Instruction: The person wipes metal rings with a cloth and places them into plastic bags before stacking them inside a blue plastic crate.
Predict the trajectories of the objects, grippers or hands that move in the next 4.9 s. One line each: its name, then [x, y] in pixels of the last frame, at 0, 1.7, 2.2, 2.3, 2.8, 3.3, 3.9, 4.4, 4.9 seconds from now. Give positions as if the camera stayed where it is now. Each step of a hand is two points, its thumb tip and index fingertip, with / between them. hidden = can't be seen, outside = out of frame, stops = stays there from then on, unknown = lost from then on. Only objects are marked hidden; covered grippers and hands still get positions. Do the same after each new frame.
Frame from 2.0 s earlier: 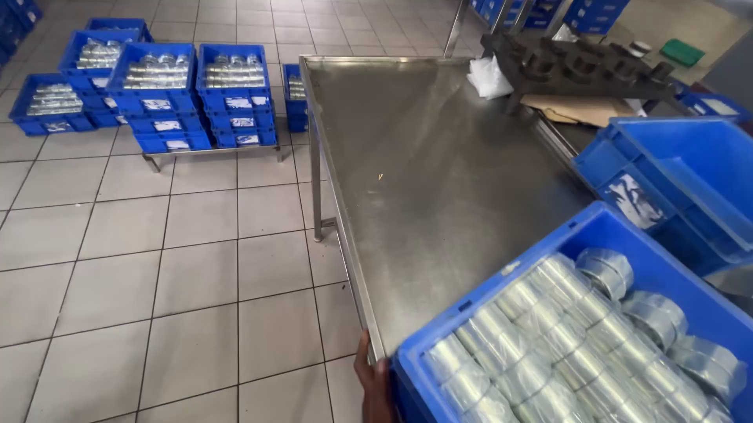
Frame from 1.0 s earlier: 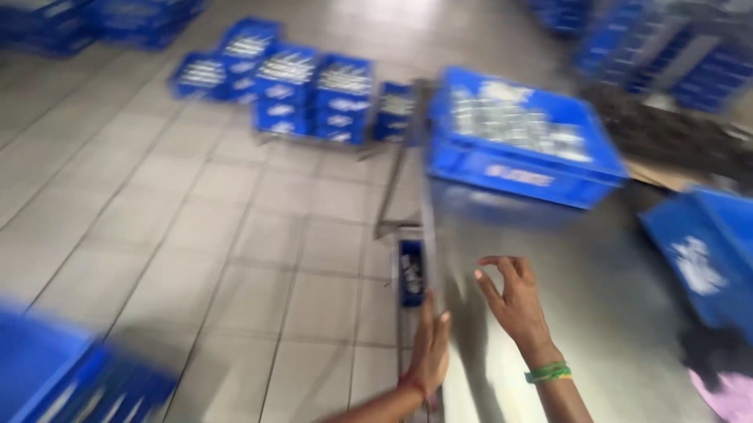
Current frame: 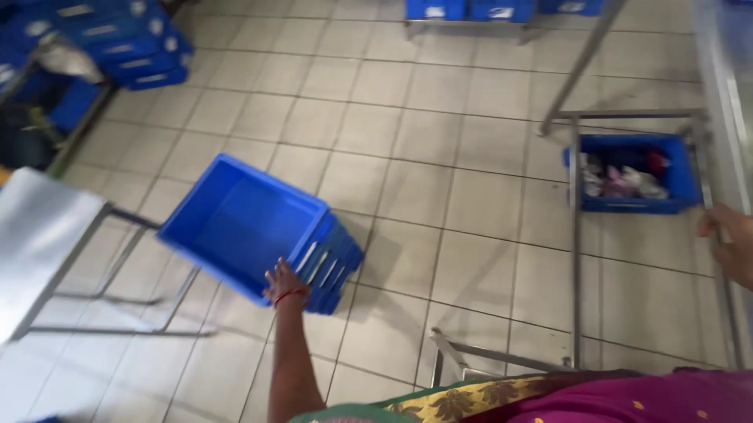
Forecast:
blue plastic crate: [244, 227] [354, 184] [554, 73] [657, 125] outside outside outside outside outside
left hand: [313, 291]/[282, 260] [325, 179]/[321, 190] unknown
right hand: [720, 251]/[713, 234] [684, 250]/[675, 235] outside outside outside outside outside outside outside

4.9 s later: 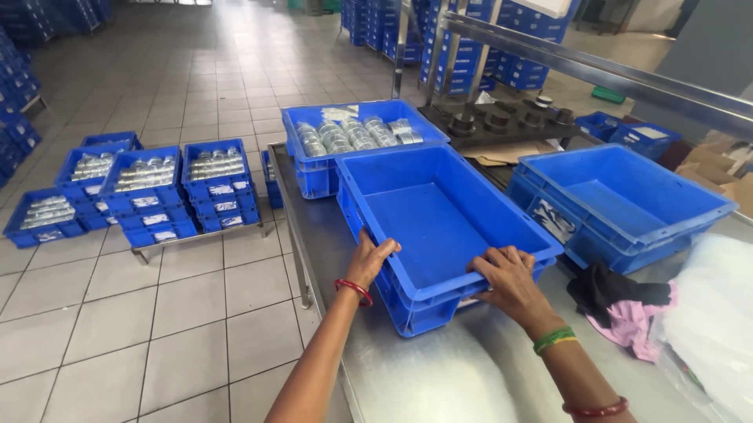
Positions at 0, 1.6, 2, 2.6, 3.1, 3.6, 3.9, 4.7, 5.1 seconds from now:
blue plastic crate: [441, 229] [302, 297] [392, 356] [414, 362] [437, 375] [469, 384] [468, 361] [487, 360] [490, 367]
pink and black cloth: [621, 308] [578, 292] [519, 305] [444, 279] [487, 372] hidden hidden hidden hidden
left hand: [398, 243]/[374, 227] outside/[212, 402] outside/[287, 411] outside/[307, 414] outside outside outside outside outside
right hand: [468, 298]/[469, 271] [583, 286]/[583, 275] [525, 336]/[530, 316] [441, 260]/[467, 228] [491, 361]/[510, 330] outside/[423, 403] [445, 371]/[449, 352] outside [514, 396]/[517, 374]

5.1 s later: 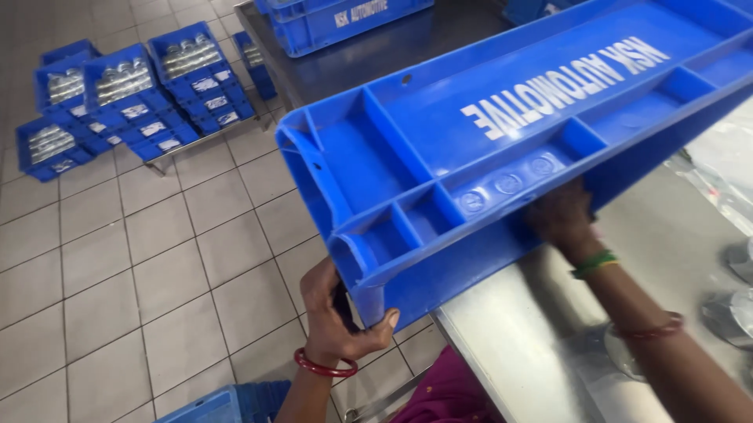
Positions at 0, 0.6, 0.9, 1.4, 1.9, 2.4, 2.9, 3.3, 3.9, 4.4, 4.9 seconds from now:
blue plastic crate: [518, 147] [493, 140] [506, 141] [486, 140] [480, 151] [460, 135] [422, 131] [507, 149] [529, 139] stops
pink and black cloth: hidden [446, 281] [497, 220] [411, 285] [563, 191] [589, 187] outside outside outside outside outside
left hand: [390, 313]/[371, 265] [390, 297]/[363, 257] [391, 301]/[365, 255] [354, 287]/[326, 237] [362, 275]/[334, 245] [363, 259]/[341, 243] [337, 180]/[333, 171] [401, 169]/[409, 174] [412, 245]/[391, 267] [613, 334]/[582, 315] [667, 301]/[730, 272]
right hand: [529, 204]/[533, 185] [451, 276]/[445, 269] [462, 221]/[459, 197] [389, 285]/[383, 295] [545, 194]/[535, 182] [555, 181]/[562, 183] outside outside outside [745, 262]/outside outside

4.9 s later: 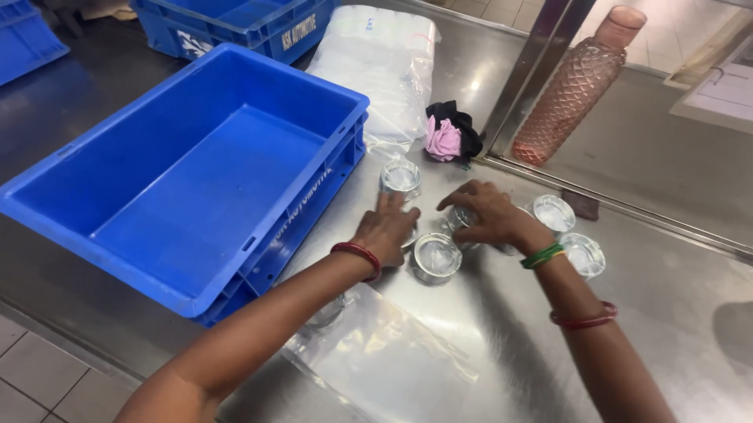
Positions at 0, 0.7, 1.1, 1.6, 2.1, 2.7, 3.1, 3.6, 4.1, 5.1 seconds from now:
wrapped metal ring: [400, 180] [400, 180] [400, 180] [400, 180] [400, 180] [400, 180] [387, 219] [369, 231] [423, 248] [449, 276]
wrapped metal ring: [464, 216] [522, 355] [524, 340] [460, 316] [170, 190] [225, 254] [195, 268] stops
wrapped metal ring: [402, 231] [436, 268] [466, 321] hidden hidden [185, 237] [138, 248] stops
wrapped metal ring: [480, 233] [543, 360] [550, 353] [479, 323] [187, 189] [240, 259] [216, 276] stops
wrapped metal ring: [437, 257] [451, 266] [496, 322] [445, 309] [158, 189] [208, 247] [188, 251] [160, 256] stops
wrapped metal ring: [517, 225] [517, 225] [517, 225] [517, 225] [517, 225] [517, 225] [517, 225] [502, 258] [442, 250] [469, 283]
wrapped metal ring: [552, 215] [552, 215] [552, 215] [552, 215] [552, 215] [552, 215] [552, 215] [552, 215] [552, 215] [540, 257]
wrapped metal ring: [580, 255] [580, 255] [580, 255] [580, 255] [580, 255] [580, 255] [580, 255] [580, 255] [580, 255] [490, 289]
left hand: [394, 258]/[419, 215] [450, 288]/[461, 242] [493, 336]/[509, 279] [437, 307]/[462, 261] [179, 227]/[192, 149] [217, 271]/[254, 241] [249, 241]/[245, 226] [396, 270]/[389, 213] [441, 283]/[427, 222] [473, 320]/[478, 262]
right hand: [458, 235]/[449, 203] [520, 369]/[516, 324] [517, 365]/[530, 299] [462, 340]/[479, 268] [194, 237]/[202, 154] [300, 130]/[298, 142] [390, 188]/[404, 181] [463, 258]/[493, 242] [448, 220]/[439, 210] [510, 263]/[534, 248]

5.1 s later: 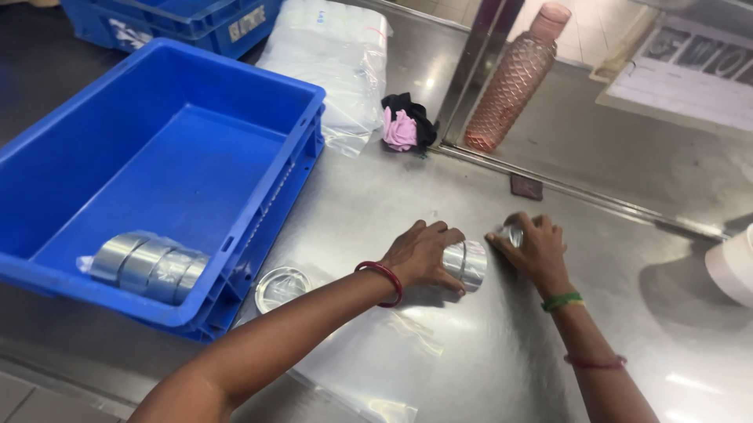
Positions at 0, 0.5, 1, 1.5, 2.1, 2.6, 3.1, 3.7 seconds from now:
blue plastic crate: [153, 188] [153, 188] [153, 188] [153, 188] [153, 188] [166, 177] [150, 182] [150, 173]
wrapped metal ring: [435, 256] hidden hidden hidden hidden outside stops
wrapped metal ring: [454, 261] [451, 286] [288, 247] [42, 188] [78, 224] [12, 217] stops
wrapped metal ring: [515, 233] [481, 286] [324, 202] [82, 190] [113, 233] [47, 232] stops
wrapped metal ring: [473, 266] [469, 284] [324, 200] [67, 189] [98, 229] [26, 224] stops
left hand: [460, 296]/[460, 241] [448, 318]/[473, 259] [312, 168]/[331, 143] [32, 230]/[80, 168] [112, 207]/[120, 202] [87, 195]/[73, 214] [89, 206]/[74, 212] [37, 237]/[49, 237]
right hand: [488, 241]/[508, 225] [462, 328]/[472, 254] [310, 235]/[329, 160] [77, 231]/[113, 163] [124, 251]/[141, 201] [220, 215]/[237, 237] [161, 248]/[215, 261] [187, 247]/[185, 206]

